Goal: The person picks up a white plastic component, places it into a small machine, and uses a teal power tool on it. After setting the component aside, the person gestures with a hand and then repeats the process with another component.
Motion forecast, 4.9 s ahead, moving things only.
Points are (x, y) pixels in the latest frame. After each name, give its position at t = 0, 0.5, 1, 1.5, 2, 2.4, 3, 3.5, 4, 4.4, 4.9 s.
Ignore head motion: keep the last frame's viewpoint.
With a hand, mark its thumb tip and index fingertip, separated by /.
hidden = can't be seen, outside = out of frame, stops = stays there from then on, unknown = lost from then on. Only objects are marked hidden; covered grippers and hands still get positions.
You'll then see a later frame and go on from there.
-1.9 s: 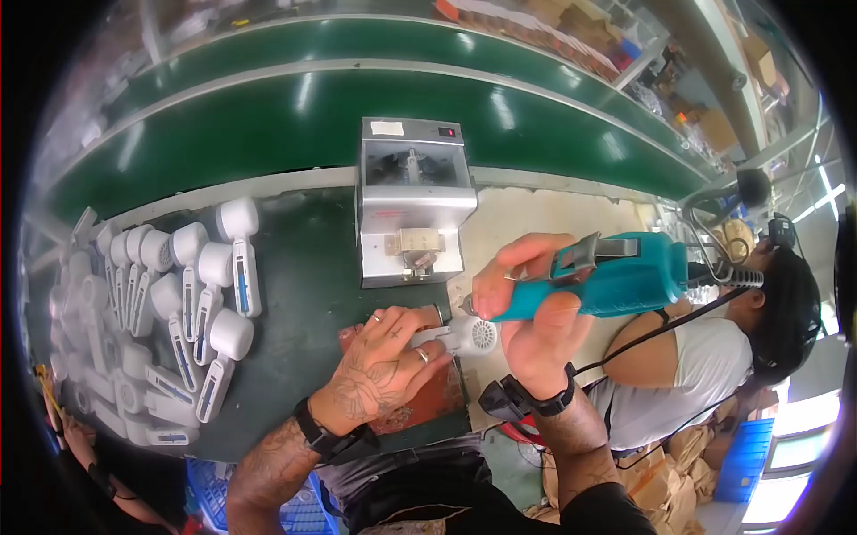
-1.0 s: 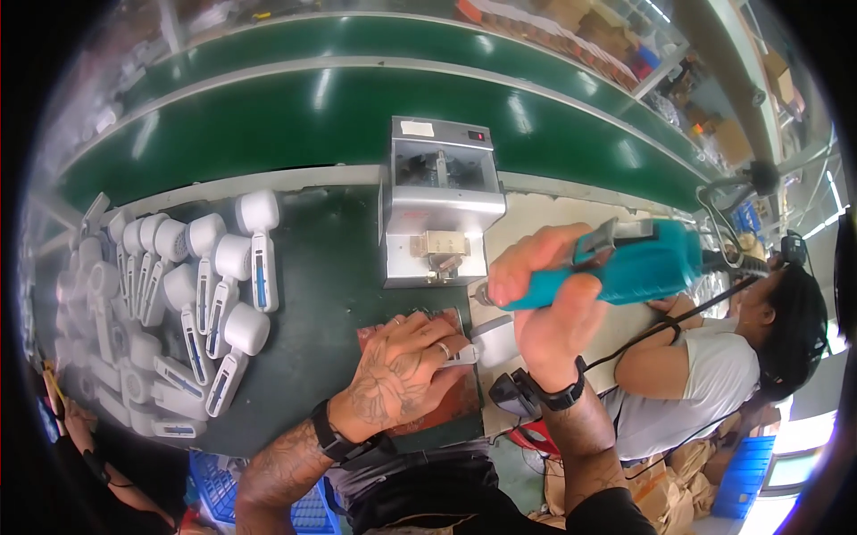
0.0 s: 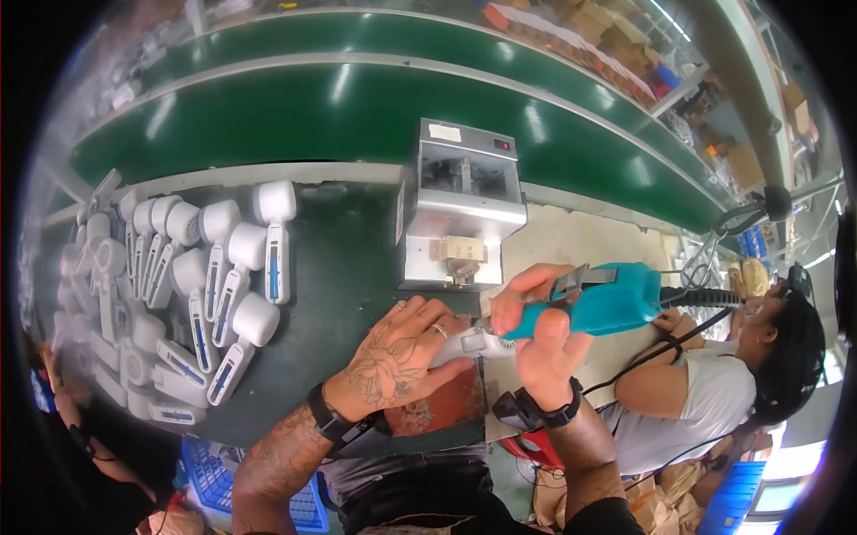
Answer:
teal electric screwdriver: (599, 302) (582, 299) (576, 237) (617, 328) (591, 338) (580, 323) (617, 254) (597, 267) (599, 275) (597, 276) (588, 281)
white plastic handheld fan body: (467, 344) (468, 341) (469, 342) (469, 339) (468, 340) (468, 342) (296, 306) (90, 287) hidden hidden hidden
left hand: (462, 362)/(462, 324) (462, 361)/(456, 331) (458, 361)/(459, 327) (457, 356)/(459, 325) (459, 358)/(462, 322) (457, 356)/(463, 323) (303, 339)/(281, 316) (108, 299)/(86, 294) (384, 242)/(378, 219) (378, 281)/(420, 249) (354, 154)/(352, 152)
right hand: (551, 318)/(520, 274) (527, 309)/(512, 294) (525, 236)/(503, 217) (571, 345)/(534, 300) (534, 354)/(518, 326) (545, 329)/(526, 313) (609, 239)/(606, 222) (581, 260)/(589, 238) (576, 267)/(580, 243) (574, 268)/(578, 244) (560, 272)/(567, 246)

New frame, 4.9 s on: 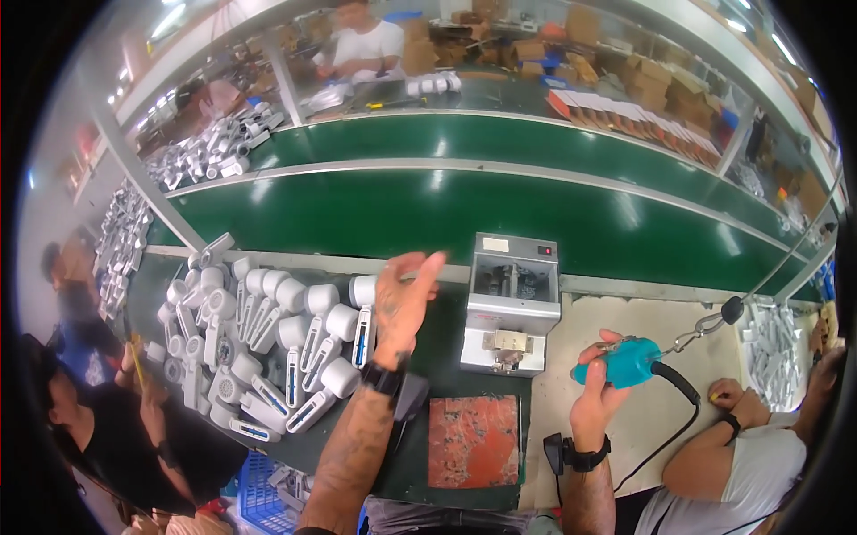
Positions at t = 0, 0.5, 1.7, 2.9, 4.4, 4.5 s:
teal electric screwdriver: (623, 365) (622, 370) (612, 379) stops
left hand: (429, 259)/(429, 256) (451, 324)/(456, 319) (460, 334)/(466, 312) (459, 334)/(465, 311) (458, 333)/(466, 298) (459, 333)/(466, 299)
right hand: (595, 358)/(606, 334) (589, 363)/(607, 336) (573, 375)/(592, 342) (571, 375)/(592, 343) (625, 398)/(607, 336) (624, 398)/(606, 337)

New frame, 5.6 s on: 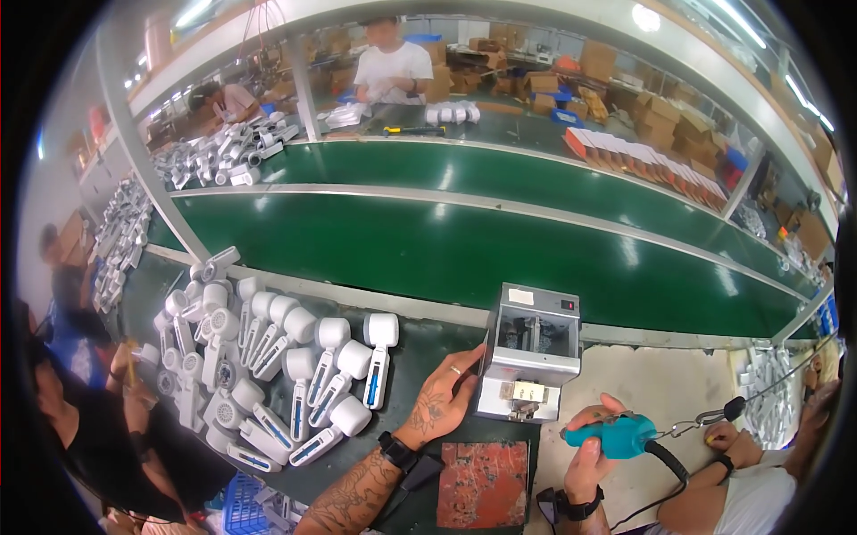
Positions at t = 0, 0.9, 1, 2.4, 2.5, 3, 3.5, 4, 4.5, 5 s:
teal electric screwdriver: (615, 436) (615, 439) (614, 434) (608, 441) (604, 442) (583, 463) stops
right hand: (591, 439)/(607, 396) (588, 440)/(603, 397) (589, 439)/(603, 396) (575, 423)/(600, 381) (578, 426)/(608, 385) outside outside (550, 520)/(549, 531) outside (626, 354)/(614, 372)

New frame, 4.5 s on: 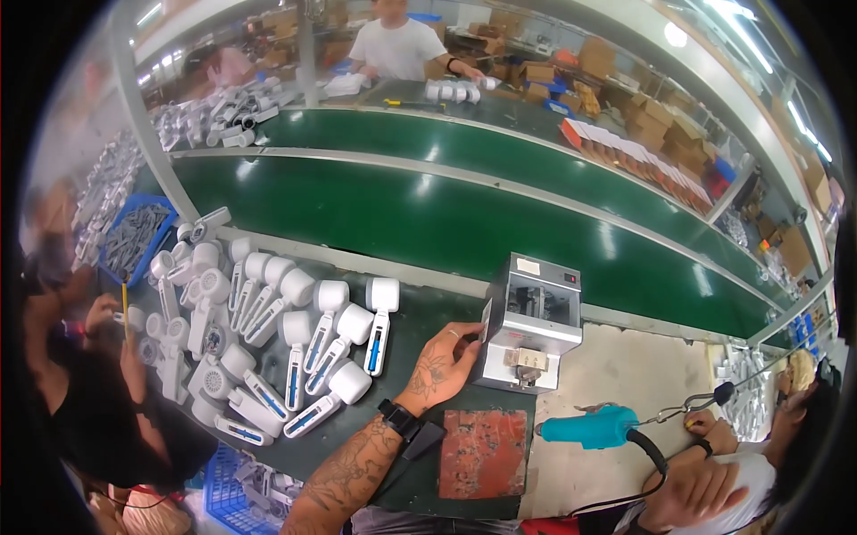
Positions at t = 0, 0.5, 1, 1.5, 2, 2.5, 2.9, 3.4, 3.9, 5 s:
right hand: (735, 502)/(712, 507) (617, 332)/(606, 349) (579, 343)/(573, 355) (578, 346)/(573, 358) (579, 347)/(571, 345) stops

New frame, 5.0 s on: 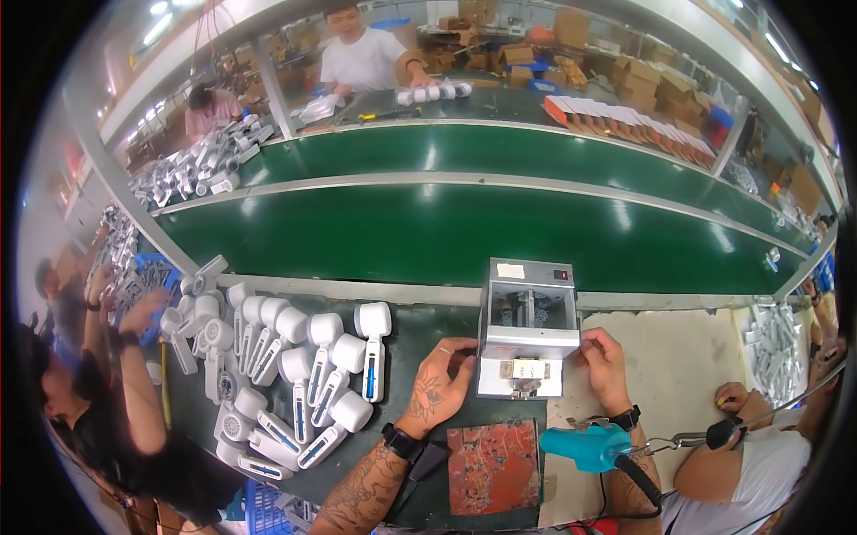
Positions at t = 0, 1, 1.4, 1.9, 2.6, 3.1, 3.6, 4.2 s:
left hand: (471, 360)/(471, 343) (437, 349)/(444, 338) (447, 351)/(452, 348) (459, 350)/(458, 345) stops
right hand: (584, 341)/(577, 343) (585, 343)/(577, 342) (602, 335)/(585, 342) (786, 288)/(747, 300) (579, 339)/(576, 347) (579, 335)/(576, 347) (642, 315)/(608, 344) (686, 294)/(650, 319)

